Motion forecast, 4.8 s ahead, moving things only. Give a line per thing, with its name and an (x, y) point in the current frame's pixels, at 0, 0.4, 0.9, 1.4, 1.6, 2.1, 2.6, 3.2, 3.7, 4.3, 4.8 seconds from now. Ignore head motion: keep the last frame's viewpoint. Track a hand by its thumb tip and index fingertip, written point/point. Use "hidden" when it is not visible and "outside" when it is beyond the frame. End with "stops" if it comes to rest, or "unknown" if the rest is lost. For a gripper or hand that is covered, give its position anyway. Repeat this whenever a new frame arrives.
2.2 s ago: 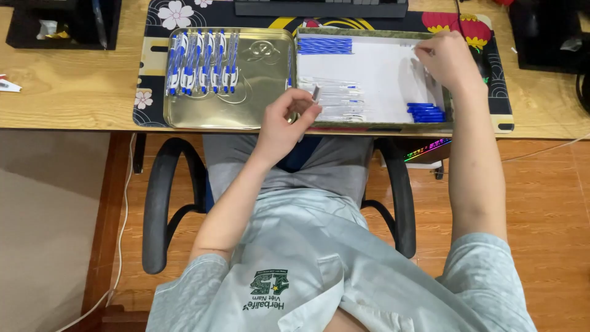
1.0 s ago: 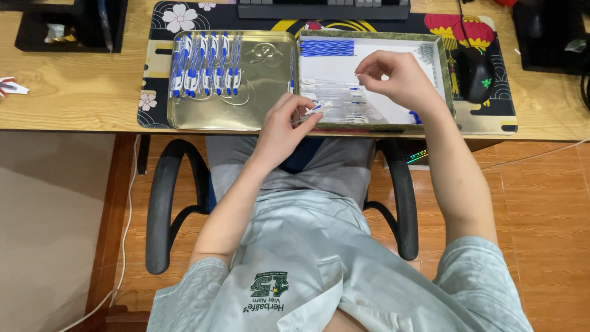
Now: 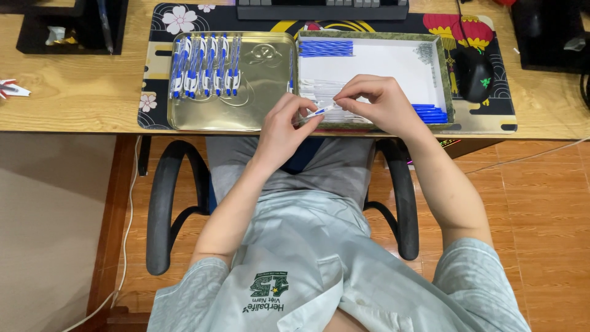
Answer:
clear pen barrel with white clip: (315, 113) (313, 113) (304, 102) (277, 89) (269, 78) (265, 82) (273, 106) (304, 109) (301, 108) (299, 112) (300, 115)
thin blue ink refill: hidden hidden hidden hidden hidden (330, 68) (318, 64) (358, 64) (344, 78) hidden hidden
left hand: (319, 119)/(315, 109) (318, 119)/(314, 110) (307, 106)/(308, 103) (264, 76)/(274, 67) (250, 69)/(258, 61) (246, 73)/(254, 64) (269, 88)/(279, 75) (310, 113)/(318, 95) (310, 113)/(317, 93) (306, 116)/(312, 94) (308, 117)/(315, 101)
right hand: (338, 104)/(334, 100) (333, 106)/(329, 104) (383, 69)/(382, 76) (376, 84)/(371, 84) (359, 75)/(355, 64) (356, 67)/(357, 64) (346, 72)/(345, 75) (342, 75)/(342, 72) (329, 89)/(326, 85) (398, 91)/(401, 85) (420, 103)/(421, 105)

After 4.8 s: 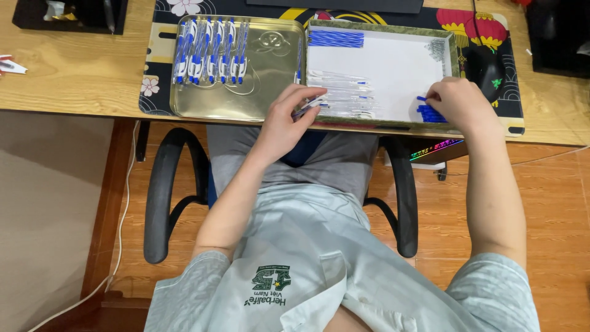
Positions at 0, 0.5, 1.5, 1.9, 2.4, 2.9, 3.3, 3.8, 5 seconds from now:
clear pen barrel with white clip: (308, 106) (312, 109) (320, 121) (316, 119) (322, 123) (325, 134) (328, 135) (328, 136) (332, 132)
blue pen plunger: (423, 99) (408, 79) (354, 110) (350, 112) (347, 118) hidden hidden hidden hidden
left hand: (316, 109)/(325, 92) (326, 108)/(333, 99) (339, 119)/(343, 111) (335, 118)/(337, 109) (332, 125)/(336, 113) (340, 134)/(344, 128) (340, 135)/(344, 130) (339, 139)/(350, 132) (335, 135)/(341, 125)
right hand: (430, 100)/(430, 102) (407, 81)/(403, 68) (359, 110)/(364, 101) (349, 115)/(355, 107) (348, 122)/(349, 108) (325, 138)/(338, 89) (317, 145)/(329, 94) (343, 126)/(354, 81) (355, 122)/(363, 84)

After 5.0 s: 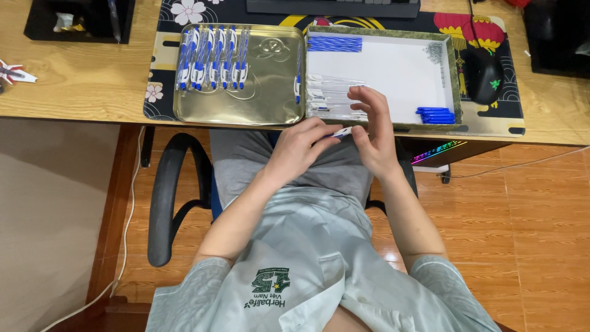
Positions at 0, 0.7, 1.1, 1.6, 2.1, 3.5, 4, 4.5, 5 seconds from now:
clear pen barrel with white clip: (332, 136) (311, 112) (299, 98) (278, 74) (272, 53) (249, 56) stops
left hand: (335, 138)/(341, 129) (342, 148)/(348, 146) (303, 104)/(310, 93) (277, 77)/(276, 73) (265, 67)/(270, 59) (414, 331)/outside outside (366, 203)/(366, 199) (342, 184)/(339, 183)
right hand: (354, 125)/(360, 88) (340, 136)/(357, 87) (374, 119)/(390, 81) (365, 118)/(371, 93) (364, 118)/(366, 95) (371, 112)/(372, 92) (383, 103)/(384, 84) (376, 76)/(369, 70) (359, 77)/(356, 79)

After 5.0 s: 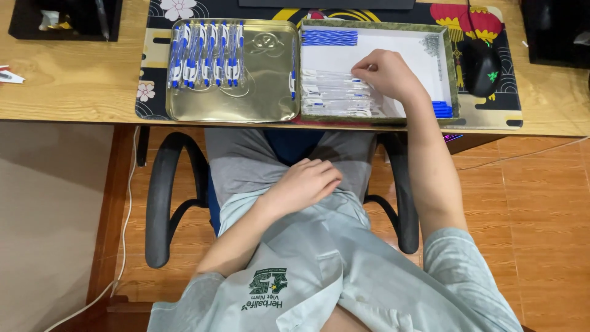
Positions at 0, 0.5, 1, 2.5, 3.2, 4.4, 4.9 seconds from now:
clear pen barrel with white clip: (330, 74) (335, 55) (328, 129) (302, 146) (310, 140) stops
left hand: (338, 183)/(336, 181) (334, 174)/(336, 170) (314, 146)/(323, 136) (306, 142)/(304, 145) (314, 145)/(314, 136) stops
right hand: (355, 72)/(352, 74) (364, 62)/(360, 64) (341, 120)/(335, 112) (414, 48)/(417, 48) (337, 137)/(331, 133) (321, 129)/(317, 122) (325, 61)/(332, 69)

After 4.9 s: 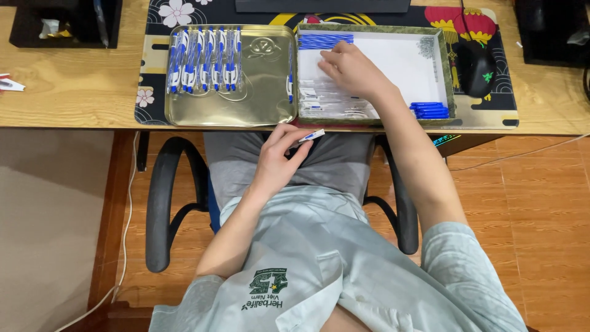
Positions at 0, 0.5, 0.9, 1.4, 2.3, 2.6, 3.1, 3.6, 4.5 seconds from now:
clear pen barrel with white clip: (307, 138) (306, 138) (306, 138) (305, 138) (300, 136) (296, 130) (296, 137) (294, 134) (304, 139)
thin blue ink refill: hidden hidden hidden hidden (342, 53) (343, 72) (328, 99) (332, 100) hidden
left hand: (309, 142)/(313, 132) (308, 143)/(312, 133) (308, 143)/(311, 131) (307, 143)/(312, 132) (303, 141)/(306, 129) (298, 136)/(304, 115) (301, 139)/(309, 120) (298, 137)/(303, 117) (308, 142)/(314, 131)
right hand: (321, 63)/(328, 71) (317, 71)/(326, 66) (316, 70)/(326, 62) (315, 68)/(327, 63) (344, 50)/(343, 34) (342, 68)/(355, 44) (335, 95)/(337, 86) (342, 91)/(347, 80) (426, 97)/(422, 100)

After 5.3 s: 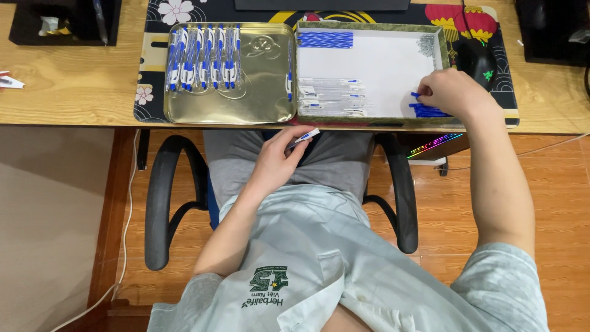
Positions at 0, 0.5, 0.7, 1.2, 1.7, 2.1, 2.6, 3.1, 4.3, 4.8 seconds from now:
clear pen barrel with white clip: (303, 137) (304, 142) (304, 149) (303, 152) (303, 154) (298, 152) (304, 150) (307, 144) (316, 149) (313, 141)
blue pen plunger: (418, 95) (408, 90) (357, 122) (326, 142) (326, 141) (322, 142) (318, 144) (330, 139) hidden (332, 138)
left hand: (306, 141)/(314, 130) (310, 144)/(319, 129) (315, 147)/(317, 136) (314, 151)/(316, 140) (316, 151)/(318, 144) (311, 147)/(314, 141) (315, 153)/(318, 139) (308, 145)/(310, 138) (317, 151)/(319, 146) (310, 144)/(310, 137)
right hand: (424, 97)/(422, 99) (407, 93)/(404, 89) (363, 122)/(362, 113) (334, 140)/(334, 134) (332, 138)/(332, 131) (330, 143)/(329, 137) (323, 145)/(321, 139) (305, 149)/(308, 109) (321, 157)/(317, 119) (349, 137)/(343, 107)

